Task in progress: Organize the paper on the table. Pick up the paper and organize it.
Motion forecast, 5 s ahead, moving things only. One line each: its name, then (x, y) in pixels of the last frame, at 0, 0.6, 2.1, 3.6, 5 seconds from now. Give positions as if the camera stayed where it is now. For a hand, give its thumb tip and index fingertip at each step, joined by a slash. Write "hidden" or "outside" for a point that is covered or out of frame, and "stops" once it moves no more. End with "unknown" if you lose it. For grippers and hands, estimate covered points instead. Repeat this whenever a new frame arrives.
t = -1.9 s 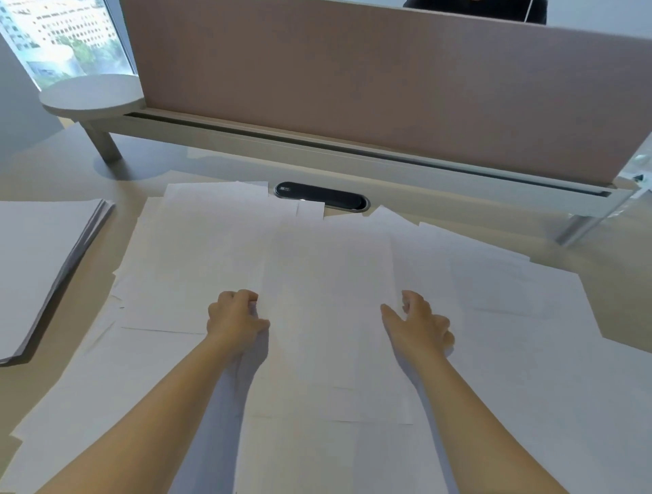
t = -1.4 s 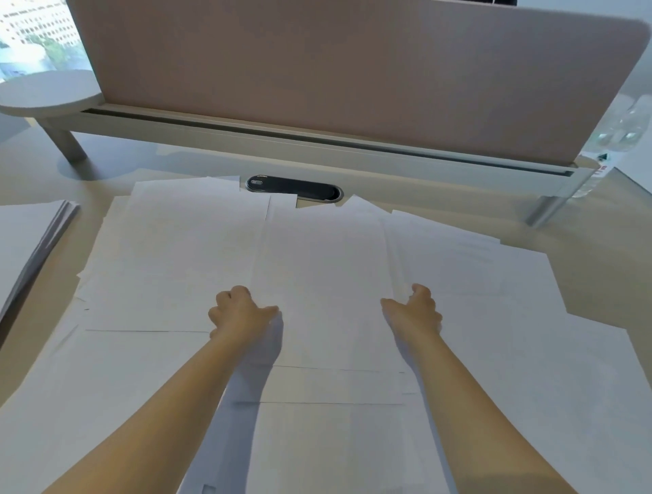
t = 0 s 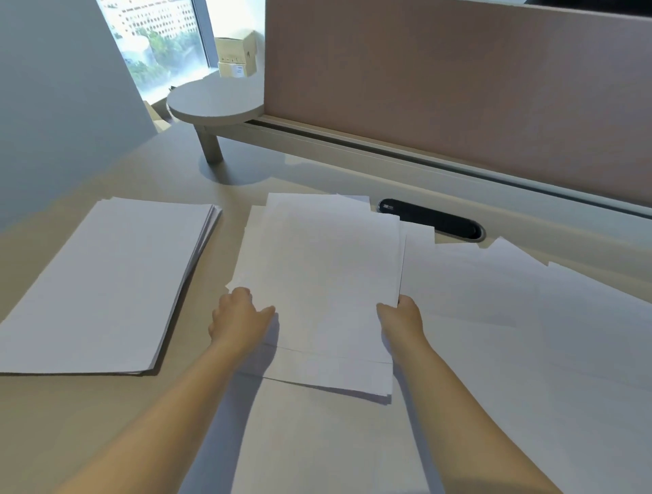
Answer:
bunch of white paper sheets: (326, 300) (396, 380) (474, 399) (397, 390) (384, 330)
left hand: (269, 303)/(246, 291) (319, 335)/(296, 325) (416, 366)/(410, 350) (329, 346)/(297, 324) (335, 299)/(309, 287)
right hand: (383, 312)/(388, 309) (479, 392)/(503, 385) (545, 392)/(566, 364) (465, 373)/(464, 368) (435, 335)/(433, 318)

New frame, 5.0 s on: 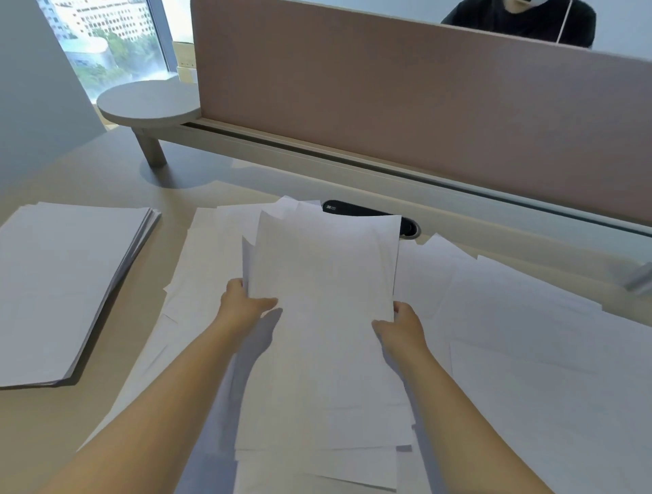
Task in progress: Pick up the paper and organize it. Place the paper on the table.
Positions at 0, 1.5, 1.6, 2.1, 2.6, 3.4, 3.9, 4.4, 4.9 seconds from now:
bunch of white paper sheets: (324, 326) (427, 410) (431, 413) (385, 388) (371, 380) (331, 366) (320, 354) (346, 249) (341, 212)
left hand: (274, 298)/(251, 288) (366, 369)/(352, 323) (361, 352)/(338, 319) (284, 318)/(248, 305) (255, 353)/(259, 363) (234, 290)/(240, 301) (248, 347)/(239, 335) (249, 257)/(249, 231) (254, 259)/(253, 201)
right hand: (371, 328)/(372, 312) (495, 407)/(481, 398) (502, 414)/(507, 407) (479, 389)/(466, 378) (467, 371)/(459, 353) (388, 347)/(391, 336) (384, 354)/(371, 332) (432, 281)/(424, 252) (404, 273)/(420, 237)

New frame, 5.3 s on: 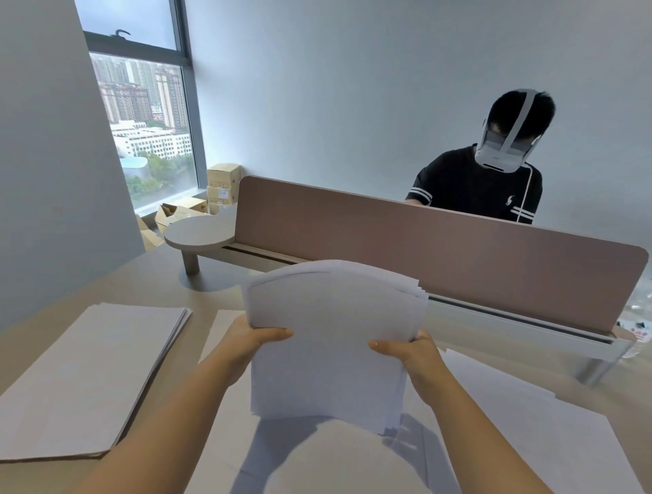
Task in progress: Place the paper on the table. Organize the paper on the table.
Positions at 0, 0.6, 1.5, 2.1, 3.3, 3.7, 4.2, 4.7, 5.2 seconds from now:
bunch of white paper sheets: (331, 344) (338, 351) (334, 347) (335, 329) (328, 342) (203, 329) (38, 348) (234, 337) (234, 337)
left hand: (297, 339)/(291, 309) (300, 331)/(298, 305) (299, 332)/(294, 313) (294, 304)/(291, 298) (290, 383)/(286, 370) (174, 355)/(176, 348) (29, 382)/(36, 373) (124, 361)/(127, 352) (290, 418)/(274, 386)
right hand: (366, 344)/(371, 324) (370, 341)/(374, 324) (408, 266)/(398, 284) (375, 314)/(383, 303) (361, 377)/(367, 364) (272, 347)/(273, 333) (150, 374)/(149, 365) (223, 368)/(232, 366) (428, 454)/(445, 442)

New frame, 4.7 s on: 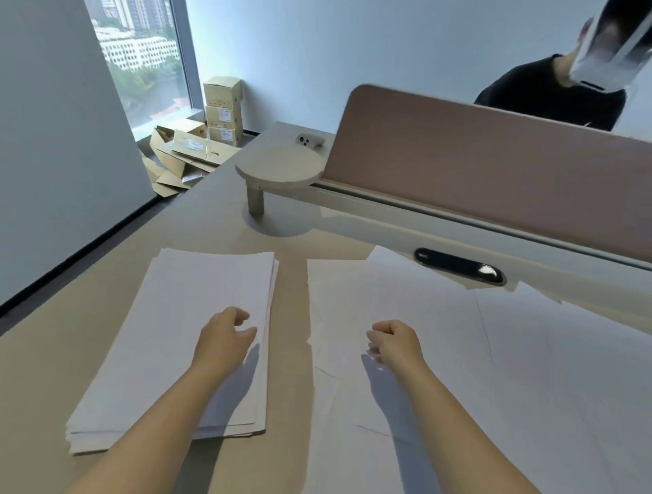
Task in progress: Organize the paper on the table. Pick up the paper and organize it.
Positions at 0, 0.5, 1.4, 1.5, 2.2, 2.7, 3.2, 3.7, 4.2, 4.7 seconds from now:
bunch of white paper sheets: hidden hidden (599, 447) (607, 452) (560, 409) (554, 418) (545, 423) (538, 422) (559, 418) (627, 474)
left hand: (251, 325)/(245, 313) (454, 387)/(420, 350) (506, 381)/(470, 355) (514, 381)/(479, 356) (512, 365)/(465, 335) (490, 385)/(492, 386) (446, 381)/(454, 384) (460, 355)/(451, 373) (490, 392)/(466, 380) (533, 403)/(488, 366)
right hand: (368, 333)/(370, 328) (621, 426)/(621, 409) outside outside (610, 404)/(623, 376) (614, 433)/(624, 406) (639, 432)/outside (619, 406)/(637, 420) (630, 423)/(615, 416) outside

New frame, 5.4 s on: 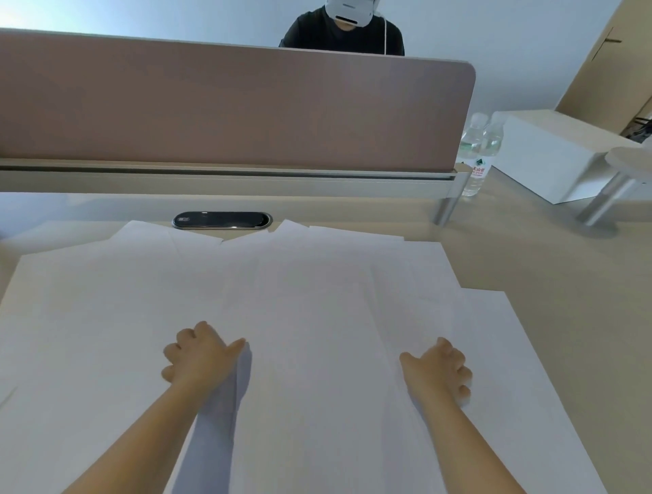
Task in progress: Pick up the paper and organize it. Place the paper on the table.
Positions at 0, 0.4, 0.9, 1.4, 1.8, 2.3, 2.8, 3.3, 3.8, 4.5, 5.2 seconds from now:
bunch of white paper sheets: (316, 367) (334, 366) (355, 365) (239, 350) (185, 376) (173, 383) (180, 386) (182, 380) (132, 266) (112, 243) (84, 260)
left hand: (241, 335)/(202, 330) (269, 341)/(242, 330) (311, 362)/(310, 354) (178, 353)/(178, 348) (107, 361)/(47, 376) (107, 358)/(89, 372) (75, 393)/(78, 403) (127, 382)/(131, 379) (71, 307)/(83, 280) (76, 264)/(76, 241) (58, 246)/(59, 220)
right hand: (407, 357)/(441, 342) (396, 356)/(413, 341) (410, 362)/(413, 361) (334, 334)/(354, 315) (291, 339)/(317, 323) (257, 363)/(254, 355) (285, 342)/(283, 324) (255, 355)/(258, 336) (237, 259)/(231, 255) (210, 229)/(213, 204) (197, 155)/(160, 114)

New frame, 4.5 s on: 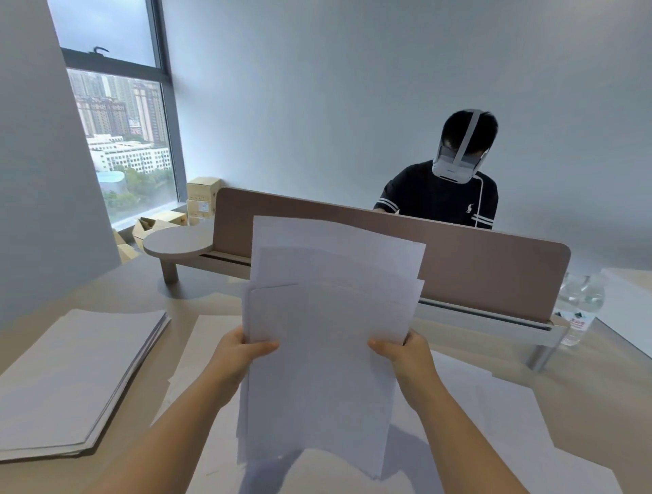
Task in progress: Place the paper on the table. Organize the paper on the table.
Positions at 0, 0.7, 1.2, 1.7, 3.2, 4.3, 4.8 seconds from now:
bunch of white paper sheets: (326, 346) (316, 353) (315, 341) (329, 346) (14, 359) (191, 321) (191, 321)
loose white paper sheets: hidden hidden hidden hidden hidden (317, 432) (348, 421)
left hand: (282, 345)/(279, 329) (281, 334)/(275, 314) (285, 361)/(283, 335) (297, 374)/(295, 348) outside (248, 411)/(237, 374) (277, 384)/(252, 376)
right hand: (364, 343)/(370, 327) (370, 297)/(355, 271) (348, 359)/(356, 343) (360, 374)/(362, 358) (138, 377)/(141, 367) (365, 425)/(400, 413) (411, 438)/(456, 446)

